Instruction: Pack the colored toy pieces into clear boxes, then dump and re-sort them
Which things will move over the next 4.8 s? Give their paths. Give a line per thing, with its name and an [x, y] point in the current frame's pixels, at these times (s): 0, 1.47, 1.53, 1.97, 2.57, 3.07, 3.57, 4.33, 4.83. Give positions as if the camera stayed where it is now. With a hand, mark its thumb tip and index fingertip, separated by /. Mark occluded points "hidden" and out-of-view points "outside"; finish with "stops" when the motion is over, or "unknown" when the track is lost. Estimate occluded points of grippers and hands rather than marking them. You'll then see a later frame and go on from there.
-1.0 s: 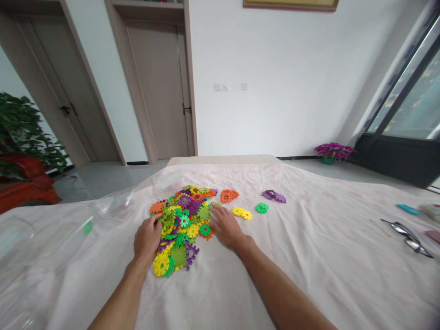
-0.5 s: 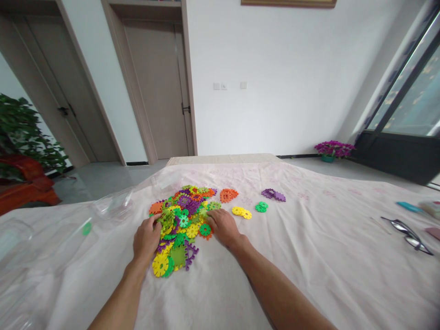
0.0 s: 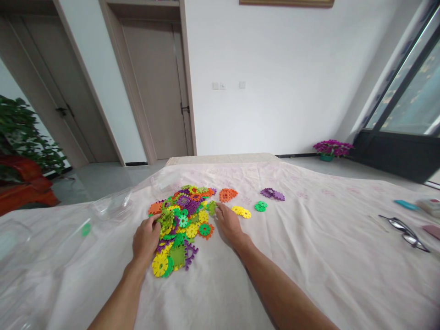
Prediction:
olive green square piece: [212, 209] [285, 196] [288, 196] [282, 195] [285, 200] [287, 203] [287, 203] [287, 203] hidden
olive green perforated gear piece: [213, 206] [213, 206] [213, 206] [213, 206] [213, 206] [213, 206] [212, 207] [251, 196] [262, 198]
purple solid toy piece: [278, 195] [278, 195] [278, 195] [272, 190] [259, 187] stops
right hand: [217, 210]/[214, 205] [291, 200]/[292, 197] [295, 202]/[296, 199] [285, 198]/[287, 194] [294, 202]/[294, 198] [223, 208]/[219, 204] [214, 211]/[215, 205] [258, 195]/[253, 196] unknown

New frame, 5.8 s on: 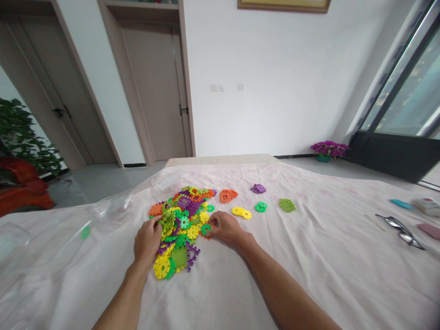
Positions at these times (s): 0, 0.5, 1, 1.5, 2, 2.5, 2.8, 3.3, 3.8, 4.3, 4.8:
green round snowflake piece: [206, 229] [208, 229] [208, 229] [230, 206] [245, 206] [260, 206] stops
orange square piece: [208, 236] [208, 236] [208, 236] [208, 236] [208, 236] [209, 230] [215, 220] [232, 199] stops
yellow round snowflake piece: [204, 216] [204, 216] [204, 216] [204, 216] [204, 216] [204, 216] [204, 216] [204, 216] [204, 216] [207, 214] [237, 210]
right hand: [207, 236]/[210, 225] [211, 230]/[210, 215] [212, 234]/[206, 224] [232, 201]/[230, 204] [248, 199]/[246, 198] [208, 237]/[211, 224] [217, 217]/[218, 217] [228, 203]/[229, 198] [206, 220]/[207, 219] [211, 215]/[211, 216] [241, 204]/[238, 205]

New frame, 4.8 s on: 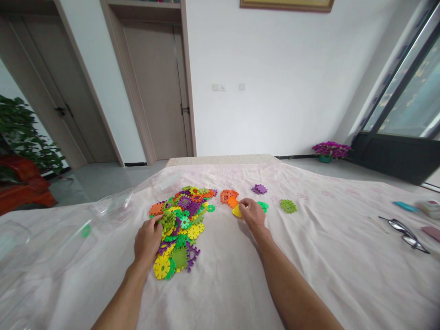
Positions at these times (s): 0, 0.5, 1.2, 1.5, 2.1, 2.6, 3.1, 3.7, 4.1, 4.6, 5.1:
yellow round snowflake piece: [238, 211] [245, 216] [245, 216] [245, 216] [245, 216] [245, 216] [245, 216] [245, 216] [245, 216] [245, 216] hidden
small green snowflake piece: [211, 208] [211, 208] [230, 204] [237, 202] [258, 203] stops
olive green perforated gear piece: [168, 220] [168, 220] [168, 220] [168, 220] [168, 220] [168, 220] [168, 220] [184, 230] [195, 227] [201, 220] [226, 195]
olive green square piece: [179, 257] [179, 257] [179, 257] [179, 257] [179, 257] [179, 257] [179, 257] [187, 256] [194, 247] [202, 236] [202, 236]
purple open frame piece: [192, 255] [192, 255] [192, 255] [192, 255] [192, 255] [192, 255] [192, 255] [199, 255] [210, 235] stops
pile of mixed colored toy pieces: [183, 223] [183, 223] [183, 223] [183, 223] [183, 223] [183, 223] [183, 223] [184, 222] [186, 216] [187, 211] [187, 215]
left hand: [159, 223]/[161, 216] [159, 223]/[161, 216] [159, 223]/[161, 216] [159, 223]/[161, 216] [159, 223]/[161, 216] [159, 223]/[161, 216] [162, 222]/[164, 215] [179, 267]/[177, 223] [196, 233]/[185, 214] [195, 225]/[195, 212] [169, 218]/[173, 210]
right hand: [242, 205]/[239, 206] [211, 221]/[210, 206] [214, 213]/[212, 211] [240, 200]/[236, 197] [235, 202]/[233, 208] [230, 205]/[228, 206] [208, 220]/[203, 219] [210, 218]/[205, 217] [212, 214]/[208, 216] [206, 222]/[204, 216] [232, 199]/[231, 199]

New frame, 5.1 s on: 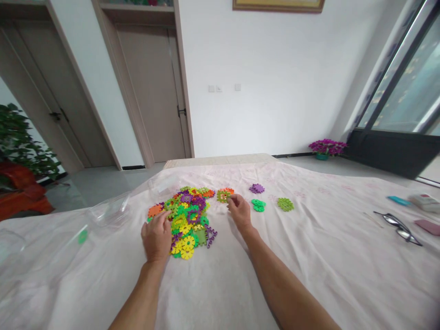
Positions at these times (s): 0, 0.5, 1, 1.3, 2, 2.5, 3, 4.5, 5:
olive green perforated gear piece: [223, 195] [277, 197] [284, 202] stops
olive green square piece: [200, 237] [200, 237] [200, 237] [200, 237] [209, 226] [213, 222] [204, 221] [198, 221] [250, 214]
purple open frame piece: [210, 237] [210, 237] [210, 237] [209, 236] [218, 228] [221, 227] [213, 224] [253, 188] [253, 188]
left hand: [167, 220]/[171, 212] [161, 221]/[163, 216] [163, 223]/[166, 217] [164, 223]/[167, 218] [165, 223]/[167, 218] [165, 223]/[167, 218] [192, 222]/[191, 218] [192, 223]/[193, 222] [160, 220]/[160, 216]
right hand: [229, 199]/[228, 200] [283, 199]/[286, 194] [228, 205]/[227, 205] [206, 237]/[207, 225] [213, 221]/[212, 220] [222, 222]/[217, 219] [212, 219]/[209, 216] [203, 222]/[200, 222] unknown

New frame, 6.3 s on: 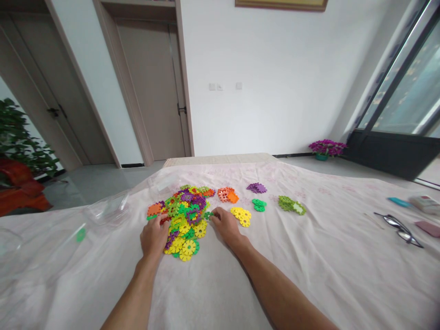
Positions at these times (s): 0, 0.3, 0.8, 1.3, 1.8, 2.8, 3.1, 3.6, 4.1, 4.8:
green round snowflake piece: [208, 215] [236, 200] [249, 204] [263, 208] stops
purple open frame piece: [194, 216] [194, 216] [194, 216] [195, 217] [203, 213] [207, 225] [207, 224] [221, 216] [251, 187] [250, 188]
right hand: [213, 217]/[211, 217] [239, 200]/[237, 196] [259, 198]/[255, 193] [203, 225]/[194, 212] [205, 219]/[202, 216] [212, 231]/[203, 218] [209, 233]/[202, 216] [221, 210]/[221, 215] [245, 194]/[245, 190] [199, 236]/[203, 226]

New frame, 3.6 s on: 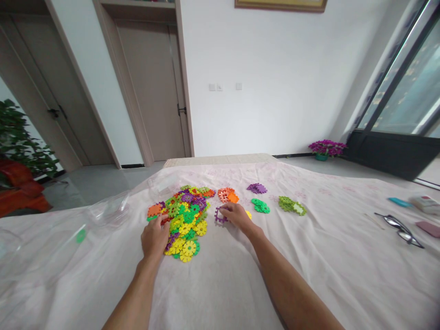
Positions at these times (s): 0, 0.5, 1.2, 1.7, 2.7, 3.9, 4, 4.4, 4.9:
purple open frame piece: [221, 216] [251, 188] stops
yellow round snowflake piece: [201, 228] [201, 228] [199, 228] [200, 225] [199, 229] [190, 240] [189, 245] stops
right hand: [221, 211]/[221, 216] [245, 194]/[245, 190] [199, 236]/[203, 227] [205, 228]/[205, 227] [196, 239]/[195, 231] [198, 238]/[197, 237] [195, 243]/[193, 242] [187, 262]/[185, 249] [188, 261]/[186, 248]

